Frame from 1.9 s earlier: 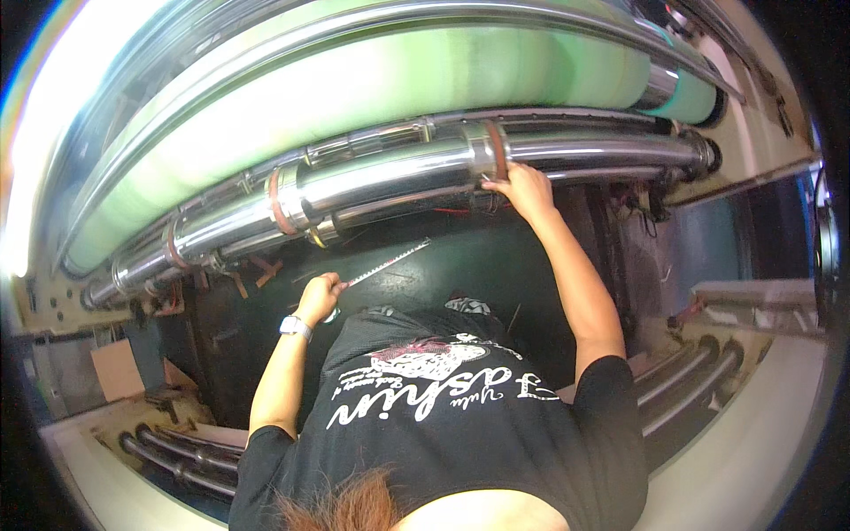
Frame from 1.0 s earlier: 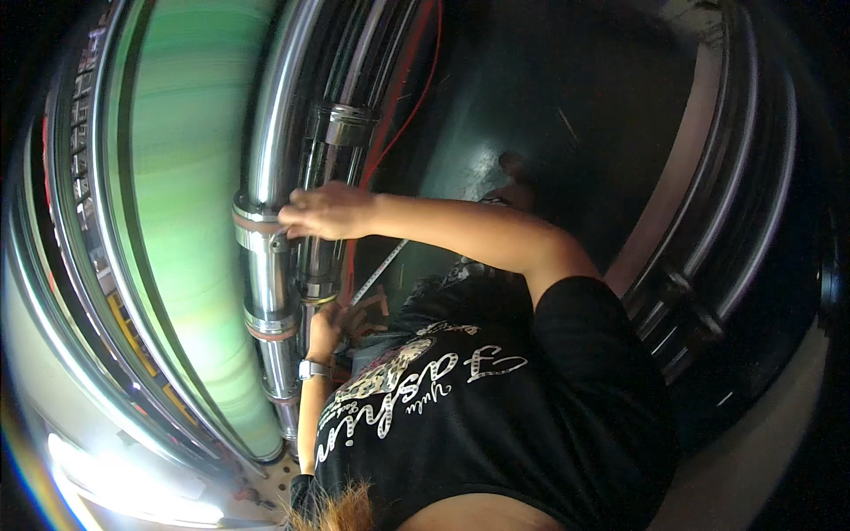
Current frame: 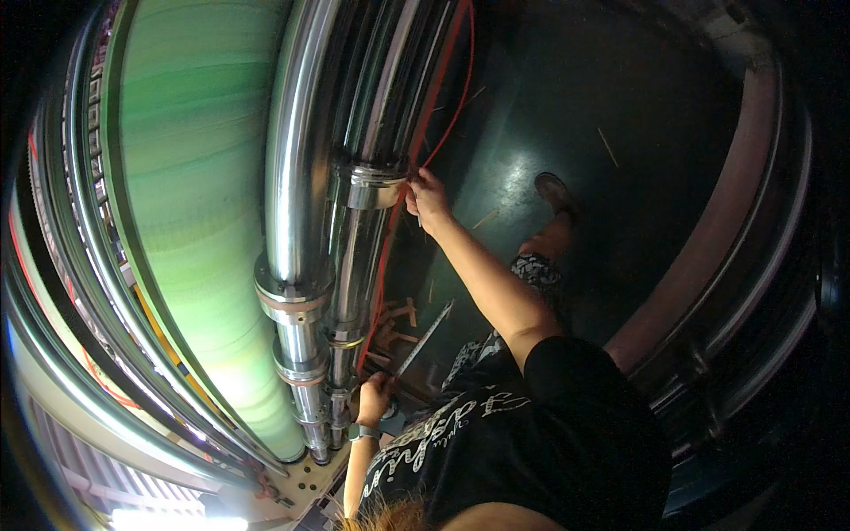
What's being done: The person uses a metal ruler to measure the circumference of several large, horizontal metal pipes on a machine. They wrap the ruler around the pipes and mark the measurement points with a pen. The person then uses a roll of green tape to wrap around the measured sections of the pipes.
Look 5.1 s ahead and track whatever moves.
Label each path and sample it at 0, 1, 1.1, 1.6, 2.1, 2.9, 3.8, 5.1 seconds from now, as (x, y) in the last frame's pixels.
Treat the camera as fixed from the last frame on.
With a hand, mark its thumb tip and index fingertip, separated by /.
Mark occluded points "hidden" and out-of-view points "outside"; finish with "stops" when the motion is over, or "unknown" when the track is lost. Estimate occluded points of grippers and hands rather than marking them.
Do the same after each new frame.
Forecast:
green tape measure: (388, 406) (389, 401) (389, 402) (394, 401) (397, 400) (405, 402) (412, 400) (382, 368)
metal hex key: (418, 218) (418, 228) (420, 229) (425, 234) (417, 184) (415, 186) (433, 224) (412, 268)
small steel collar: (372, 186) (373, 191) (375, 189) (381, 192) (384, 189) (385, 186) (389, 188) (363, 261)
left hand: (394, 380)/(392, 384) (393, 373)/(390, 373) (392, 373)/(389, 373) (397, 373)/(394, 374) (400, 372)/(398, 373) (407, 375)/(404, 379) (413, 374)/(410, 378) (366, 362)/(365, 362)
right hand: (410, 175)/(404, 174) (401, 186)/(401, 180) (402, 184)/(401, 181) (409, 187)/(407, 188) (408, 178)/(411, 186) (406, 178)/(414, 186) (402, 181)/(399, 187) (396, 244)/(400, 248)

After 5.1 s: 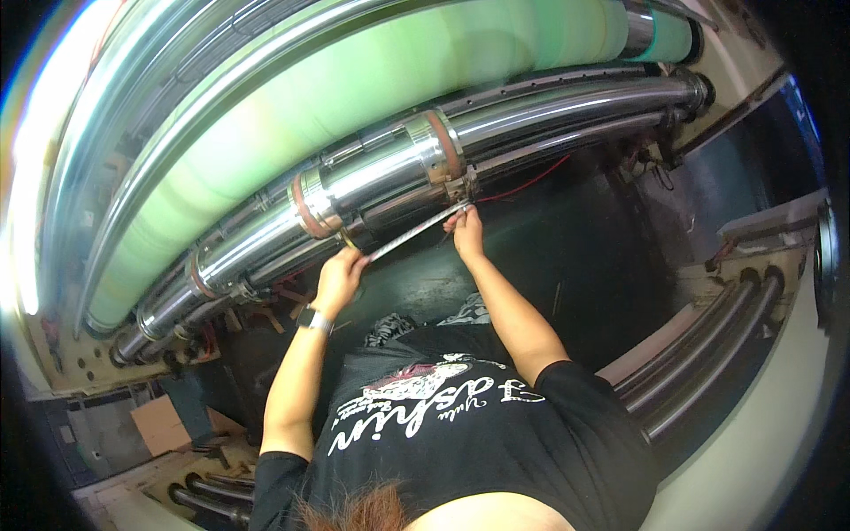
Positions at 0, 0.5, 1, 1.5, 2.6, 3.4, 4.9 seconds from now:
green tape measure: (353, 287) (374, 260) (353, 276) (344, 270) stops
metal hex key: (449, 234) (477, 245) (484, 256) (476, 231) (467, 229) (468, 229) (478, 238)
left hand: (364, 262)/(357, 264) (385, 228)/(378, 231) (364, 246)/(358, 248) (343, 243)/(342, 239) stops
right hand: (459, 209)/(457, 214) (476, 229)/(476, 236) (482, 228)/(481, 233) (486, 188)/(476, 201) (487, 184)/(476, 194) (485, 185)/(476, 192) (485, 192)/(477, 204)

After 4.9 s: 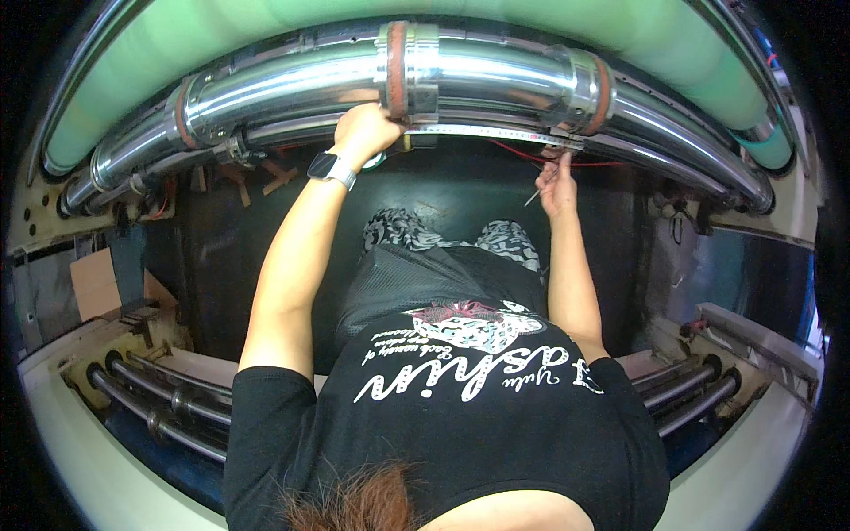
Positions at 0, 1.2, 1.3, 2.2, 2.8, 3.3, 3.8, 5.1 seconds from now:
green tape measure: (373, 158) (324, 260) (321, 261) (287, 249) (259, 260) (276, 252) (326, 238) hidden
metal hex key: (534, 196) (548, 156) (548, 156) (539, 155) (528, 159) (516, 154) (522, 156) (574, 45)
left hand: (401, 126)/(392, 122) (353, 231)/(337, 234) (348, 234)/(332, 236) (314, 222)/(298, 226) (287, 235)/(271, 238) (310, 226)/(291, 231) (380, 207)/(362, 197) (571, 104)/(565, 59)
right hand: (566, 156)/(550, 163) (558, 164)/(564, 166) (558, 164)/(564, 166) (545, 160)/(554, 167) (525, 161)/(521, 171) (519, 159)/(512, 169) (517, 160)/(520, 180) (591, 58)/(588, 61)

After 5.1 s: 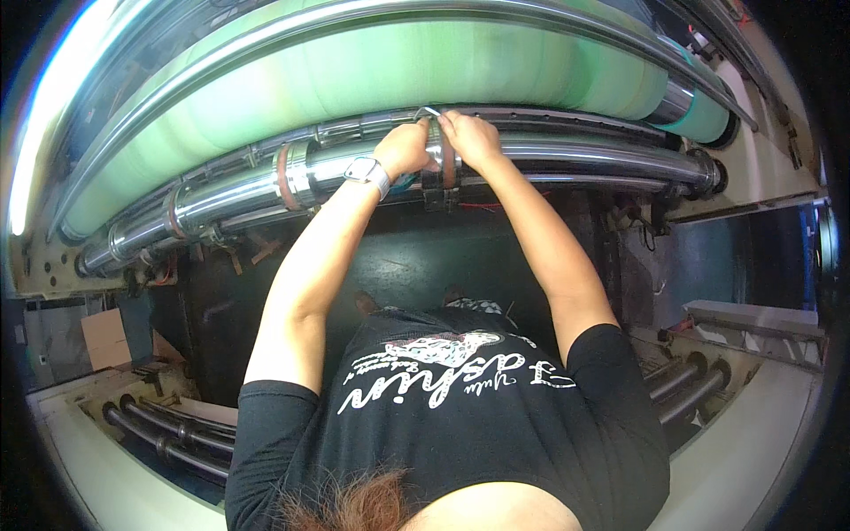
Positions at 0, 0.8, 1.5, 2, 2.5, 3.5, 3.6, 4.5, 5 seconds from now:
green tape measure: hidden hidden (407, 184) hidden hidden (315, 344) (311, 347) (274, 338) (252, 334)
metal hex key: (429, 112) (437, 109) (435, 106) (439, 110) (438, 109) (454, 173) (452, 171) (456, 185) (449, 193)
left hand: (433, 164)/(424, 127) (439, 167)/(433, 119) (436, 169)/(434, 116) (438, 175)/(434, 120) (438, 175)/(434, 120) (326, 324)/(315, 319) (322, 328)/(312, 325) (284, 315)/(275, 310) (254, 309)/(247, 307)
right hand: (442, 119)/(450, 119) (450, 119)/(460, 123) (450, 116)/(458, 122) (453, 121)/(461, 125) (453, 120)/(462, 125) (471, 169)/(478, 165) (466, 165)/(473, 161) (458, 186)/(439, 201) (455, 189)/(439, 203)

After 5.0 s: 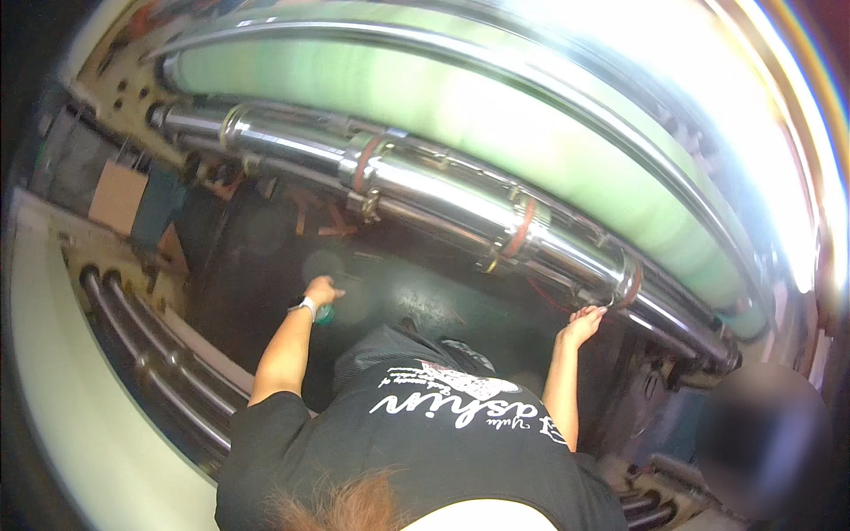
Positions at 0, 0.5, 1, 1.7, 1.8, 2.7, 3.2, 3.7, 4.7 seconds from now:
green tape measure: (323, 313) (323, 291) (339, 237) (348, 235) (347, 235) (365, 221) (339, 207) (360, 227) (392, 257)
metal hex key: (600, 308) (360, 226) (369, 209) (371, 208) (370, 208) (385, 183) (387, 168) (396, 149) (397, 239)
large steel collar with brown band: (361, 162) (361, 162) (361, 162) (361, 162) (361, 162) (374, 157) (376, 159) (397, 170) (424, 185)
small steel collar: (364, 204) (364, 204) (364, 204) (364, 204) hidden hidden hidden hidden (405, 206)
left hand: (343, 294)/(331, 284) (336, 251)/(340, 247) (361, 204)/(365, 209) (365, 201)/(364, 209) (365, 201)/(364, 209) (378, 179)/(380, 192) (375, 181)/(366, 189) (389, 194)/(382, 190) (385, 230)/(391, 222)
right hand: (605, 307)/(589, 311) (370, 235)/(374, 234) (374, 218)/(378, 217) (375, 212)/(383, 215) (374, 213)/(382, 215) (390, 179)/(406, 181) (390, 170)/(412, 172) (405, 162)/(412, 153) (398, 245)/(405, 248)

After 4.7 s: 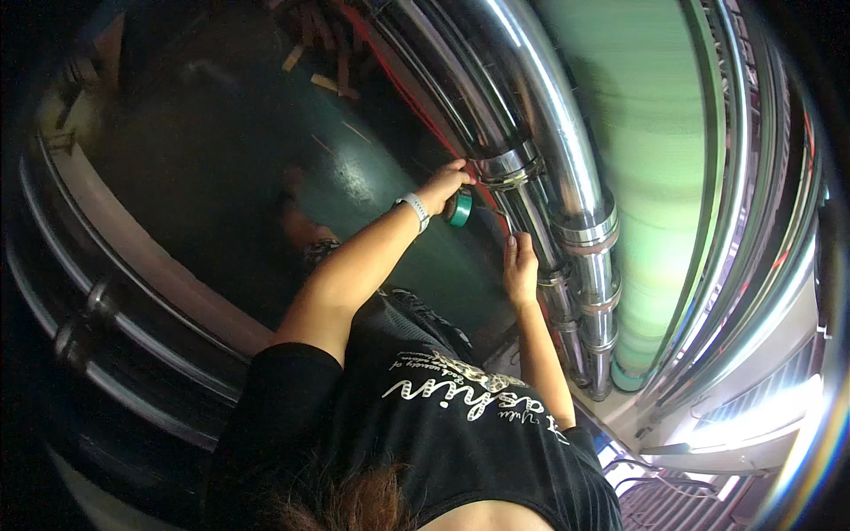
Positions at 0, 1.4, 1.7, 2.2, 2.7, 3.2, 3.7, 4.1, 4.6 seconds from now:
green tape measure: (458, 208) (446, 184) (387, 201) (242, 204) (196, 158) (260, 129) (312, 162) (363, 185) (401, 231)
metal hex key: (507, 226) (466, 182) (453, 169) (436, 143) (419, 117) (445, 157) (471, 183) (474, 180) (518, 234)
small steel collar: (506, 166) (494, 169) (490, 166) (477, 160) (467, 154) (508, 179) (507, 187) (502, 183) (526, 201)
left hand: (469, 177)/(473, 165) (456, 160)/(465, 155) (400, 168)/(402, 166) (250, 168)/(251, 173) (229, 122)/(228, 120) (315, 103)/(317, 103) (366, 142)/(367, 144) (417, 174)/(415, 171) (460, 239)/(465, 195)
right hand: (510, 239)/(511, 241) (465, 172)/(460, 179) (454, 167)/(453, 169) (441, 161)/(440, 161) (461, 141)/(453, 131) (475, 168)/(478, 168) (475, 185)/(472, 180) (466, 184)/(465, 180) (439, 223)/(443, 207)

